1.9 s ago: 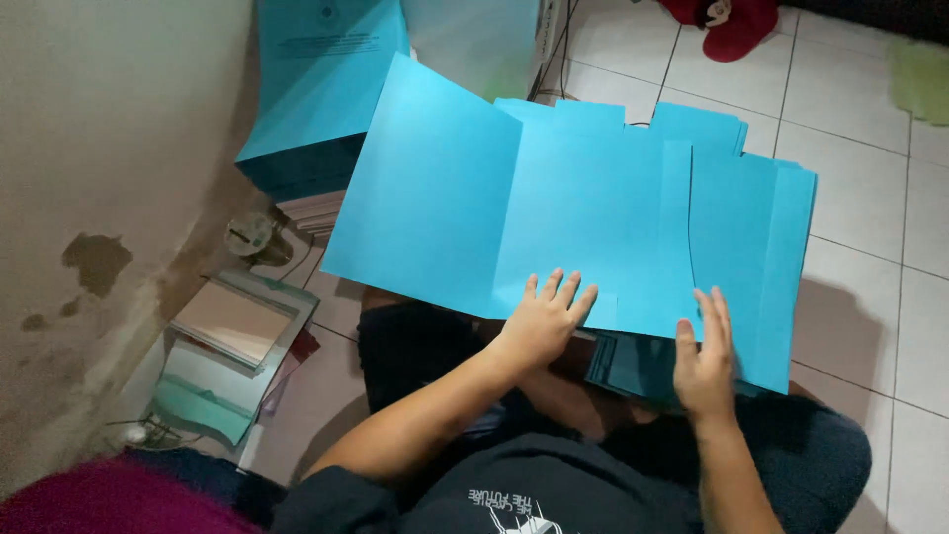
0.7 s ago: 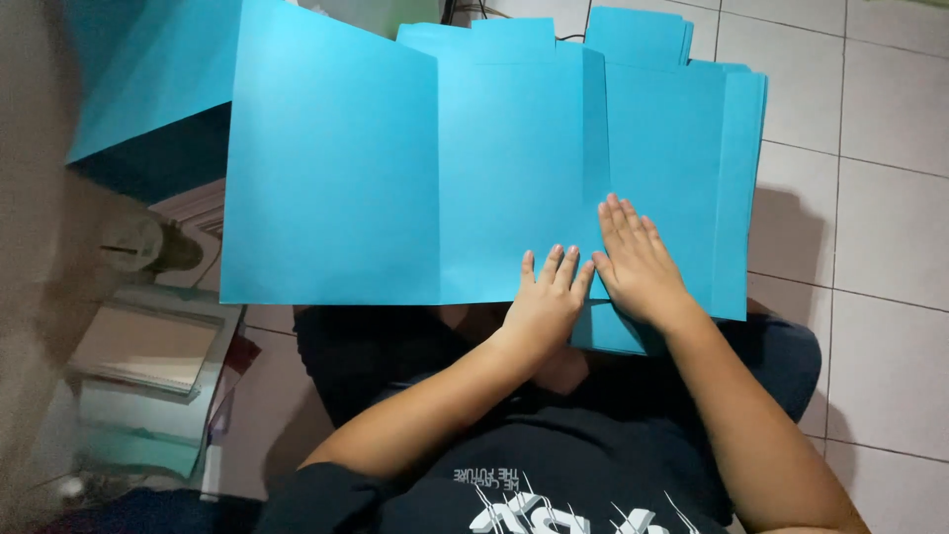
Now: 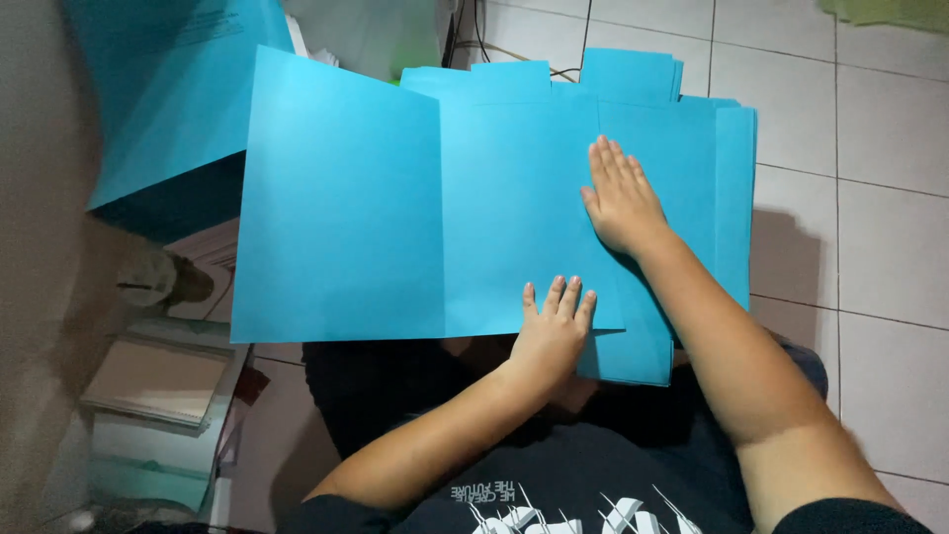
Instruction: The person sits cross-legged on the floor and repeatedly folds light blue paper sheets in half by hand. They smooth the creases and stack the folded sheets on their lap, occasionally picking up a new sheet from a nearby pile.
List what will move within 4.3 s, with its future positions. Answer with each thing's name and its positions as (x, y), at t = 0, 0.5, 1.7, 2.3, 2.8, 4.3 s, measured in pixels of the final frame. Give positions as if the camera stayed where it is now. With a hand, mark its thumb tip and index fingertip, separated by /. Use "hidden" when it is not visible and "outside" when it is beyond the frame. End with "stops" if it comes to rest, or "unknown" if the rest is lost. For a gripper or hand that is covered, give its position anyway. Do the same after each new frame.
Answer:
light blue paper folder: (440, 211) (491, 276) (562, 239) (558, 226) (569, 227) (566, 230)
left hand: (570, 332)/(592, 295) (606, 369)/(627, 359) (571, 316)/(547, 256) (545, 224)/(548, 179) (500, 208)/(473, 170) (496, 247)/(484, 203)
right hand: (584, 190)/(593, 150) (722, 312)/(706, 279) (649, 244)/(659, 219) (576, 215)/(595, 173) (632, 208)/(658, 172) (640, 226)/(671, 188)

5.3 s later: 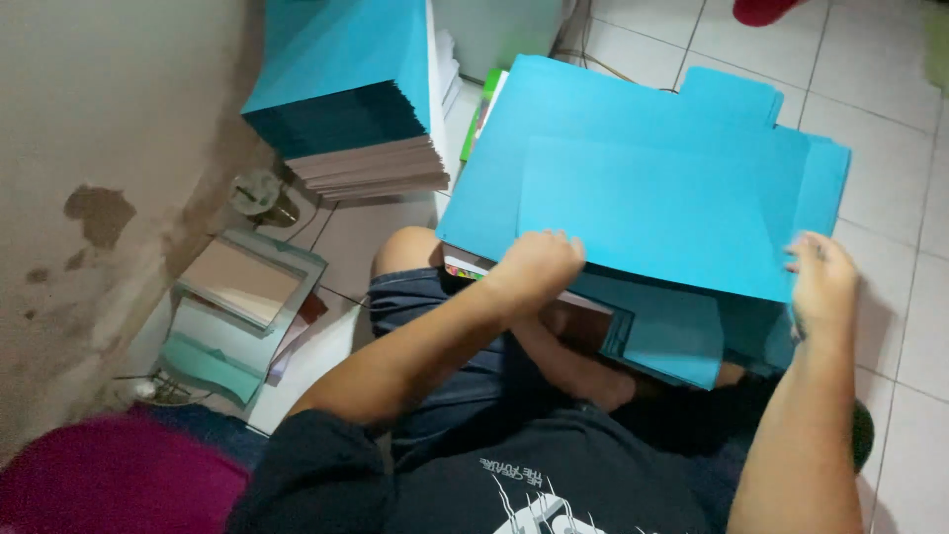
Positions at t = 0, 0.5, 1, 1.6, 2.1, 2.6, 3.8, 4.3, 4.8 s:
light blue paper folder: (652, 215) (579, 84) (313, 12) (317, 24) (324, 29) (344, 43) stops
light blue paper folder: (630, 119) (630, 119) (630, 119) (630, 119) (630, 119) (630, 119) (631, 213) (634, 202) (631, 204)
left hand: (552, 266)/(561, 264) (408, 173)/(424, 158) (215, 41)/(219, 19) (273, 96)/(256, 74) (275, 96)/(257, 76) (605, 300)/(616, 270) (625, 357)/(665, 288) (623, 362)/(662, 281) (650, 310)/(664, 288)
right hand: (806, 239)/(800, 234) (599, 218)/(648, 149) (391, 18)/outside (365, 76)/(396, 35) (370, 81)/(400, 39) (657, 307)/(659, 275) (651, 368)/(680, 311) (704, 311)/(741, 282) (665, 290)/(703, 257)

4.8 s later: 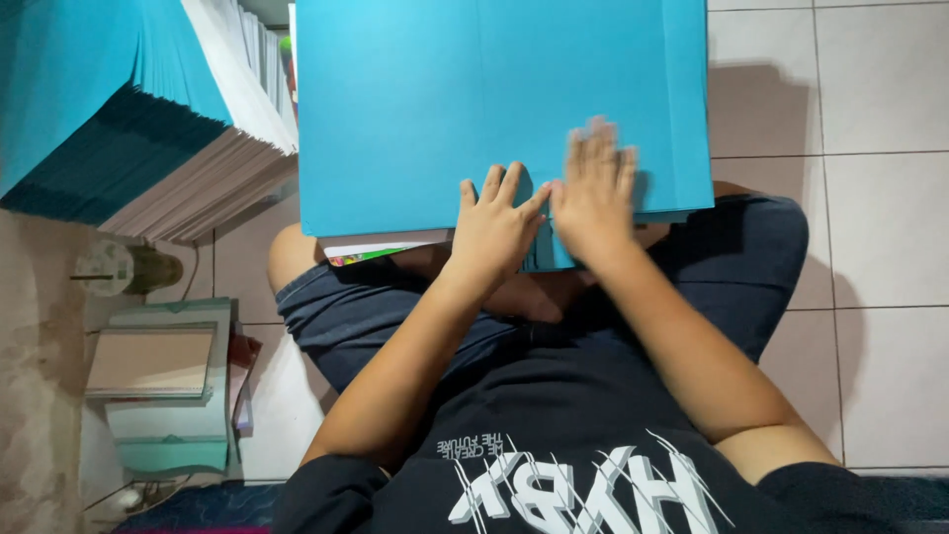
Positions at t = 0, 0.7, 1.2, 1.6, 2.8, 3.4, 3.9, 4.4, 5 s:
light blue paper folder: (501, 101) (492, 88) (357, 123) (362, 122) (365, 128) (368, 129) (377, 135) (359, 135) (579, 204)
left hand: (544, 217)/(549, 187) (491, 189)/(502, 156) (466, 221)/(473, 184) (484, 235)/(491, 189) (507, 244)/(531, 198) (510, 241)/(532, 195) (508, 240)/(527, 195) (508, 235)/(536, 198) (508, 360)/(506, 333)
right hand: (554, 186)/(576, 134) (620, 204)/(582, 165) (503, 224)/(483, 208) (596, 185)/(603, 144) (523, 156)/(526, 104) (520, 133)/(520, 86) (486, 12)/outside (604, 189)/(595, 144) (707, 141)/(708, 122)

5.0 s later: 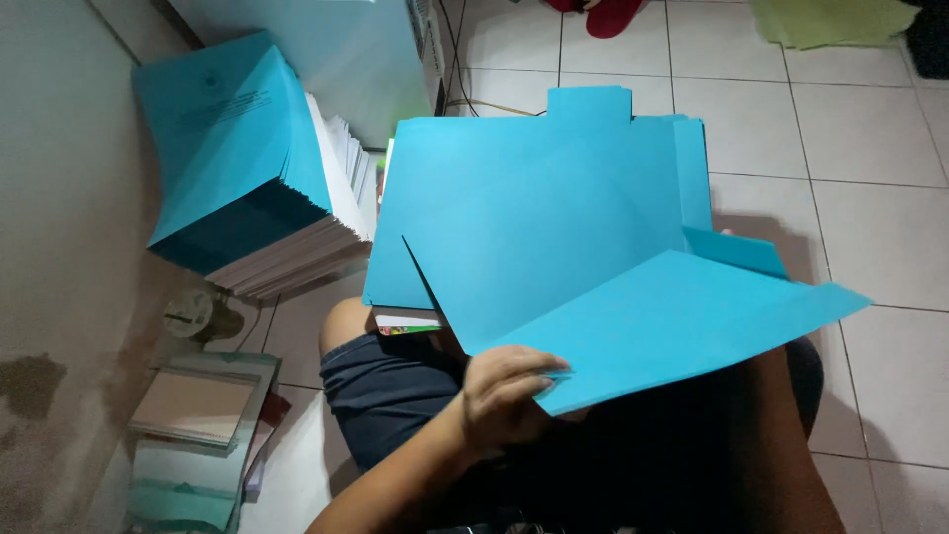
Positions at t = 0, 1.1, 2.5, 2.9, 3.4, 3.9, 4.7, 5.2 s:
light blue paper folder: (608, 304) (534, 230) (543, 234) (549, 230) (538, 231) (543, 230) (545, 230) (552, 232)
left hand: (545, 405)/(546, 383) (483, 212)/(461, 184) (498, 239)/(490, 207) (505, 204)/(500, 175) (458, 206)/(435, 182) (458, 207)/(437, 181) (519, 270)/(498, 235) (497, 199)/(477, 173)
right hand: (715, 265)/(716, 251) (558, 246)/(567, 208) (597, 240)/(631, 206) (524, 199)/(524, 167) (598, 247)/(635, 216) (476, 228)/(475, 198) (595, 237)/(624, 206) (502, 212)/(509, 176)

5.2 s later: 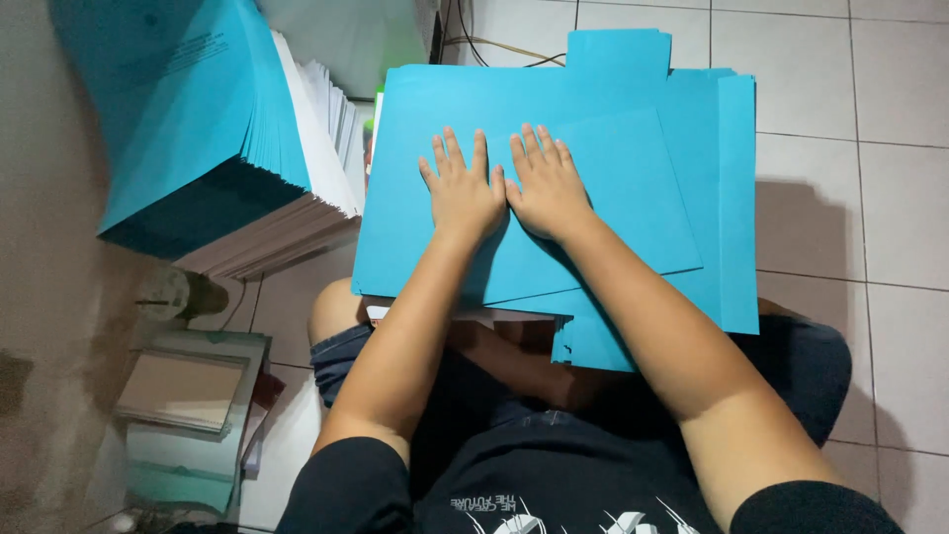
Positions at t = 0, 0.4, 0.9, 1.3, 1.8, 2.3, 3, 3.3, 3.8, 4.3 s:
light blue paper folder: (564, 208) (556, 205) (550, 241) (545, 238) (203, 162) (144, 129) (136, 132) (153, 127) stops
light blue paper folder: (534, 92) (534, 92) (534, 92) (534, 92) (534, 92) (534, 92) (534, 92) (534, 92) (534, 92) (559, 188)
left hand: (501, 170)/(478, 136) (494, 169)/(472, 141) (530, 324)/(506, 242) (407, 338)/(427, 308) (96, 225)/outside (121, 208)/(101, 195) (112, 207)/(84, 199) (299, 278)/(292, 252) (568, 359)/(584, 270) (583, 357)/(590, 284)
right hand: (506, 185)/(515, 140) (619, 189)/(654, 157) (666, 271)/(686, 242) (738, 262)/(723, 240) (335, 197)/(320, 127) (235, 129)/(239, 101) (200, 174)/(229, 107) (439, 242)/(439, 182) (624, 379)/(632, 314) (658, 326)/(655, 321)

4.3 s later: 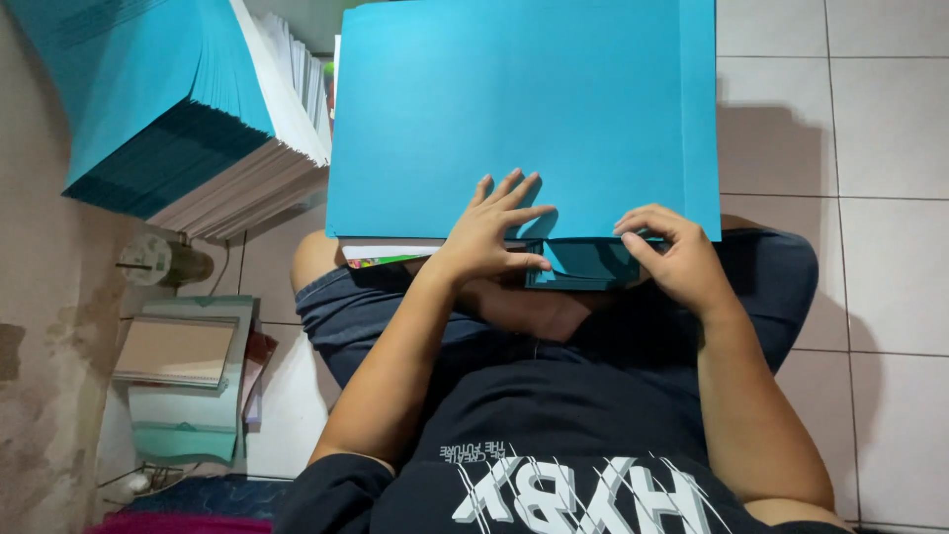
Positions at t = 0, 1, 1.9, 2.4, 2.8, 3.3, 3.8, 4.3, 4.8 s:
light blue paper folder: (522, 119) (521, 118) (521, 115) (480, 113) (417, 128) (415, 130) stops
left hand: (551, 277)/(555, 208) (557, 247)/(554, 199) (561, 227)/(558, 205) (391, 170)/(400, 149) (489, 239)/(493, 194) (531, 241)/(545, 203) (534, 248)/(558, 210) stops
right hand: (620, 238)/(617, 234) (553, 209)/(578, 162) (566, 246)/(583, 180) (586, 217)/(546, 179) (510, 248)/(491, 206) (594, 221)/(598, 159) (569, 187)/(566, 144) (559, 159)/(570, 114) (559, 169)/(568, 127)

